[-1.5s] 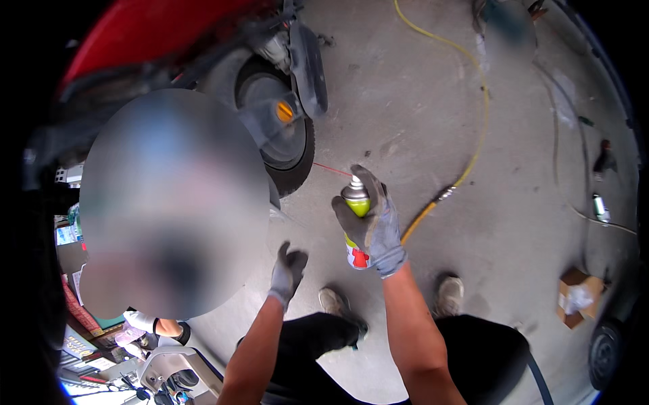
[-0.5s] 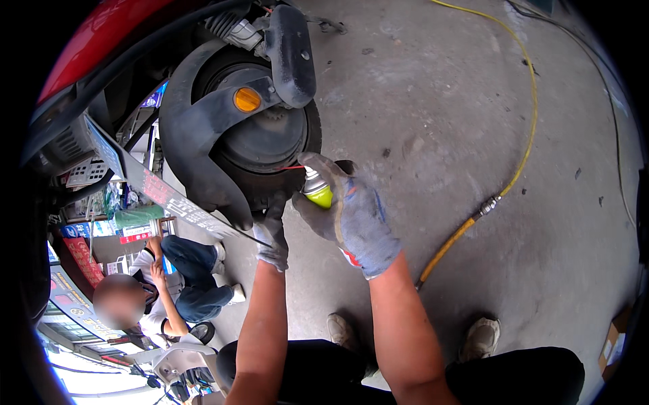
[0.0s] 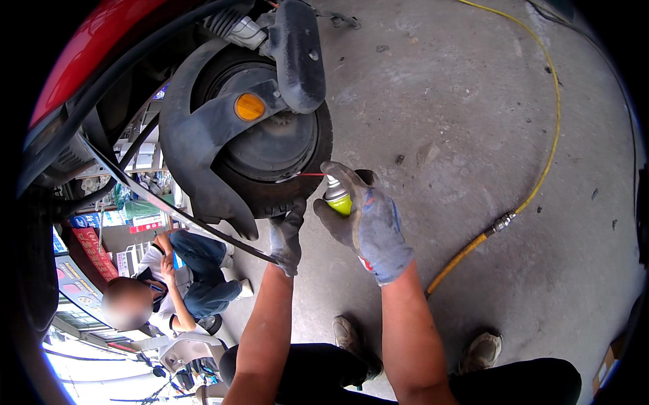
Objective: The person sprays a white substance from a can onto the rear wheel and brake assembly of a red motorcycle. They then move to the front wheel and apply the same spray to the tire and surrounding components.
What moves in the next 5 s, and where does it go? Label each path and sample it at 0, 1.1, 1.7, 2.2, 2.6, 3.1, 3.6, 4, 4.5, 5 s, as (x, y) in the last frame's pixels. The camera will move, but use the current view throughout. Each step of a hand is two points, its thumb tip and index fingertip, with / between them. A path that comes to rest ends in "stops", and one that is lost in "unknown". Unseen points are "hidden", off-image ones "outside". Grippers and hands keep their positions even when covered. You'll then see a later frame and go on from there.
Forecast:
lime-green and white spray can with red straw: (351, 222) (349, 228) (361, 222) (357, 224) (349, 232) (366, 221) (366, 189) (367, 194) (367, 191) (364, 189)
scooter wheel with black tire: (260, 129) (263, 130) (264, 133) (263, 132) (263, 135) (264, 133) (271, 138) (265, 133) (259, 136) (260, 137)
left hand: (303, 207)/(290, 189) (300, 205)/(298, 194) (285, 217)/(268, 205) (300, 208)/(297, 196) (285, 226)/(272, 209) (297, 212)/(299, 200) (280, 222)/(265, 209) (294, 214)/(289, 200) (257, 208)/(269, 192) (259, 204)/(272, 186)
right hand: (326, 205)/(330, 168) (326, 215)/(329, 177) (340, 209)/(349, 172) (332, 210)/(340, 171) (325, 221)/(330, 183) (339, 208)/(349, 172) (344, 175)/(355, 140) (343, 178)/(357, 141) (344, 174)/(358, 138) (342, 172)/(355, 135)

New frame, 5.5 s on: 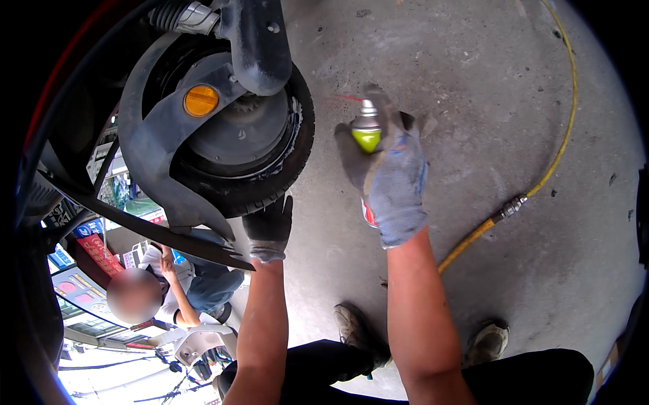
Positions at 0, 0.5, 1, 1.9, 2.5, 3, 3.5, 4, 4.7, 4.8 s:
lime-green and white spray can with red straw: (371, 164) (378, 175) (362, 192) (366, 188) (360, 192) (359, 191) (373, 186) (373, 185) (379, 182) (378, 181)
left hand: (243, 200)/(257, 181) (246, 193)/(262, 174) (232, 208)/(249, 187) (230, 209)/(240, 190) (240, 196)/(258, 175) (241, 197)/(257, 180) (241, 202)/(256, 184) (225, 211)/(234, 193) (245, 195)/(261, 177) (246, 195)/(261, 177)
right hand: (341, 132)/(365, 95) (352, 142)/(377, 108) (335, 169)/(347, 130) (336, 169)/(352, 126) (326, 178)/(337, 130) (326, 176)/(336, 127) (352, 157)/(368, 121) (352, 153)/(371, 118) (352, 151)/(376, 115) (350, 150)/(374, 113)

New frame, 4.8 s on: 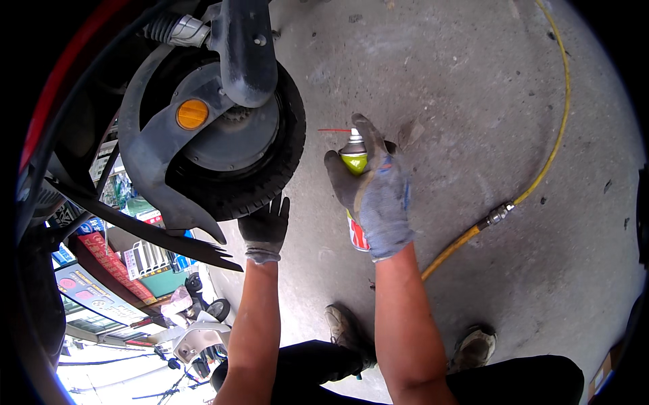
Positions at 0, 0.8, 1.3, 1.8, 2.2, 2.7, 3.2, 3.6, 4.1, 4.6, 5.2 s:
lime-green and white spray can with red straw: (358, 189) (353, 187) (332, 245) (274, 226) (257, 202) (258, 219) (265, 218) (272, 220) (275, 217) stops
scooter wheel with black tire: (224, 126) (220, 126) (228, 139) (228, 139) (228, 139) (228, 139) (231, 140) (220, 168) (221, 166) (221, 167) (221, 161)
left hand: (239, 199)/(254, 182) (245, 217)/(261, 207) (332, 231)/(331, 214) (251, 208)/(271, 202) (227, 186)/(245, 164) (260, 224)/(245, 202) (268, 222)/(251, 203) (269, 222)/(251, 203) (271, 217)/(253, 199) stops
right hand: (331, 159)/(356, 123) (329, 145)/(360, 123) (309, 223)/(332, 203) (281, 229)/(296, 225) (421, 355)/(449, 351) (400, 228)/(407, 194) (376, 188)/(397, 167) (343, 207)/(333, 177) (339, 198)/(319, 168) (338, 194)/(329, 168) (346, 189)/(342, 165)

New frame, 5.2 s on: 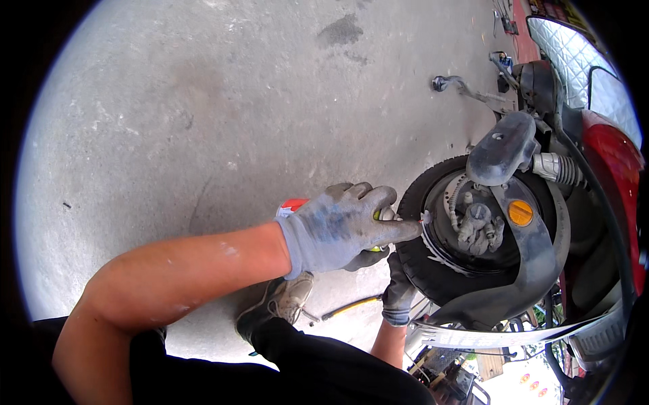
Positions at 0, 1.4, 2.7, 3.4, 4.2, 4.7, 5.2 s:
left hand: (376, 251)/(413, 232) (370, 248)/(411, 231) (384, 248)/(422, 230) (382, 246)/(418, 218) (376, 243)/(413, 223) (379, 244)/(416, 224) (380, 244)/(419, 225)
right hand: (392, 261)/(404, 248) (400, 272)/(401, 255) unknown

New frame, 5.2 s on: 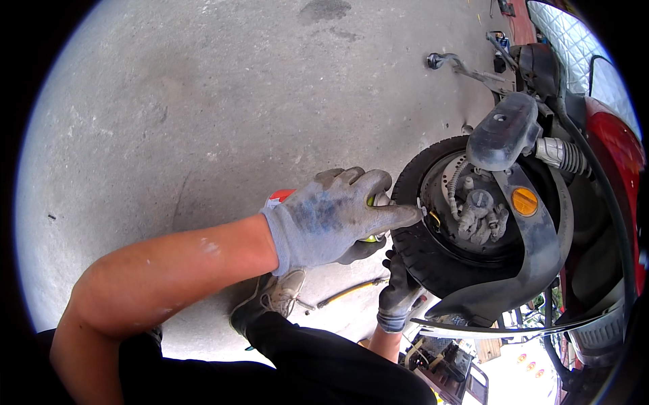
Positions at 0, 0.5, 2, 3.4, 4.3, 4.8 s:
lime-green and white spray can with red straw: (338, 213) (338, 213) (374, 255) (348, 238) (337, 226) (342, 226)
left hand: (373, 236)/(414, 215) (373, 236)/(414, 214) (414, 294)/(460, 263) (379, 263)/(418, 236) (367, 248)/(401, 222) (370, 251)/(404, 225)
right hand: (396, 262)/(402, 248) (412, 280)/(413, 264) (415, 294)/(423, 274) (417, 281)/(428, 269) (403, 270)/(406, 258) (398, 270)/(402, 259)

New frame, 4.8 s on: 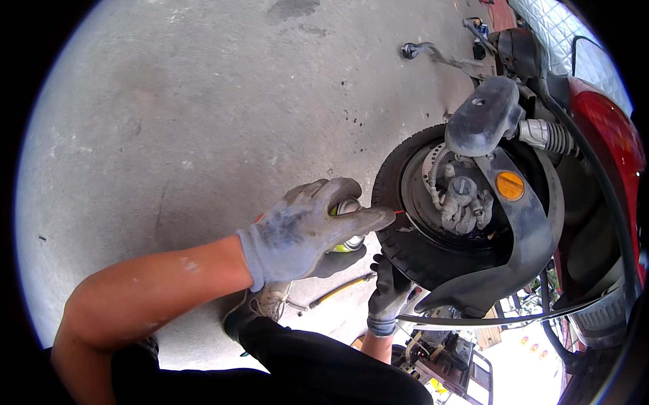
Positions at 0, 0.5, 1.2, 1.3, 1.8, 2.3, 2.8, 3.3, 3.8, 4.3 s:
lime-green and white spray can with red straw: (321, 226) (325, 225) (318, 218) (320, 218) (321, 215) (313, 215) (327, 237) (302, 226) (285, 234) (307, 222)
left hand: (352, 249)/(384, 220) (360, 243)/(391, 217) (354, 237)/(386, 209) (355, 236)/(387, 210) (355, 231)/(388, 205) (351, 232)/(383, 206) (362, 260)/(404, 234) (325, 245)/(355, 189) (311, 251)/(336, 203) (347, 236)/(372, 190)
right hand: (386, 265)/(389, 254) (397, 268)/(392, 259) (406, 289)/(407, 266) (398, 274)/(397, 259) (403, 282)/(401, 265) (404, 273)/(399, 261) (389, 260)/(390, 249) (384, 257)/(384, 245) (407, 292)/(411, 266) (403, 269)/(396, 257)

